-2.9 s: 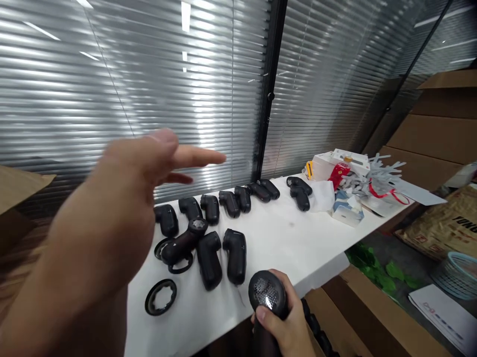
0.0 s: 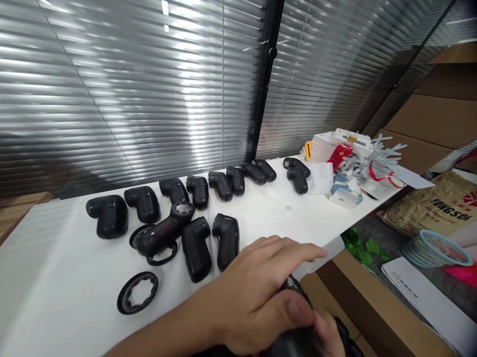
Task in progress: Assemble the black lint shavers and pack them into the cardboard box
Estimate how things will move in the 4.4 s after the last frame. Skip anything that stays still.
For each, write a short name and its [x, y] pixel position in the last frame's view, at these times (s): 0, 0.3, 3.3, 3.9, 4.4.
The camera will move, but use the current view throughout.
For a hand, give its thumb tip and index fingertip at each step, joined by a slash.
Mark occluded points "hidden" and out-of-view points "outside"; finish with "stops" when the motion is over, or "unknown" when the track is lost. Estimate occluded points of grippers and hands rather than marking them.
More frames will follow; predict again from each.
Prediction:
black lint shaver: [292, 332] [310, 319] [343, 309] hidden hidden
left hand: [326, 314]/[332, 261] [323, 289]/[321, 260] unknown

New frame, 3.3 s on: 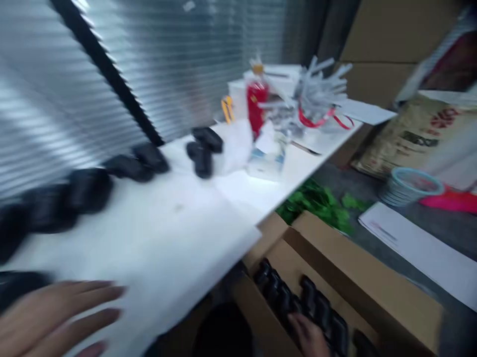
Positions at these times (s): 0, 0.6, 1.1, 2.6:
right hand: [283, 320]/[285, 326] outside outside unknown

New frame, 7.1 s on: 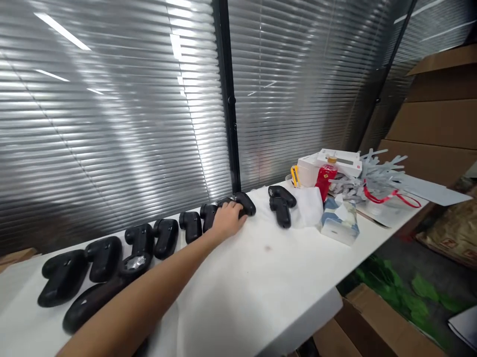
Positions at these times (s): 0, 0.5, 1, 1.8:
black lint shaver: [230, 207] [230, 218] [232, 242] [183, 332]
left hand: [246, 217]/[242, 212] [251, 230]/[243, 219] [239, 267]/[245, 250] [94, 297]/[111, 291]

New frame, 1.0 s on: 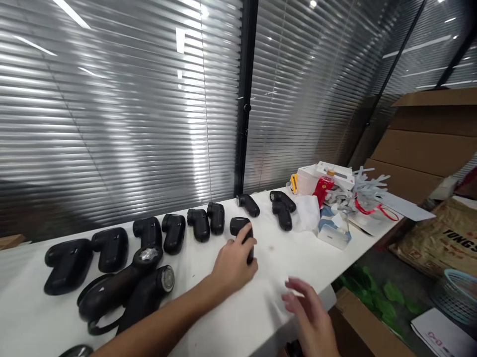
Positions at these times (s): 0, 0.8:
black lint shaver: [244, 238] [219, 310]
left hand: [251, 261]/[255, 246] [148, 274]/[157, 270]

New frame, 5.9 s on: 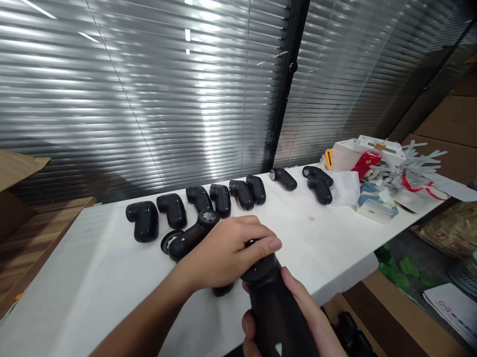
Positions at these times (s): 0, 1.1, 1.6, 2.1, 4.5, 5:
black plastic retaining ring: [260, 266] [262, 252] [256, 259] [252, 245] hidden hidden
left hand: [281, 242]/[283, 251] [267, 218]/[284, 250] [253, 283]/[280, 244] [276, 238]/[255, 245] outside unknown

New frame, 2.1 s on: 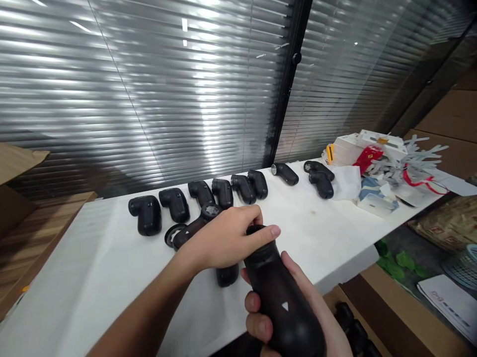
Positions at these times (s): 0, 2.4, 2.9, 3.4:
black lint shaver: [282, 296] hidden hidden outside
left hand: [282, 229]/[260, 236] outside unknown

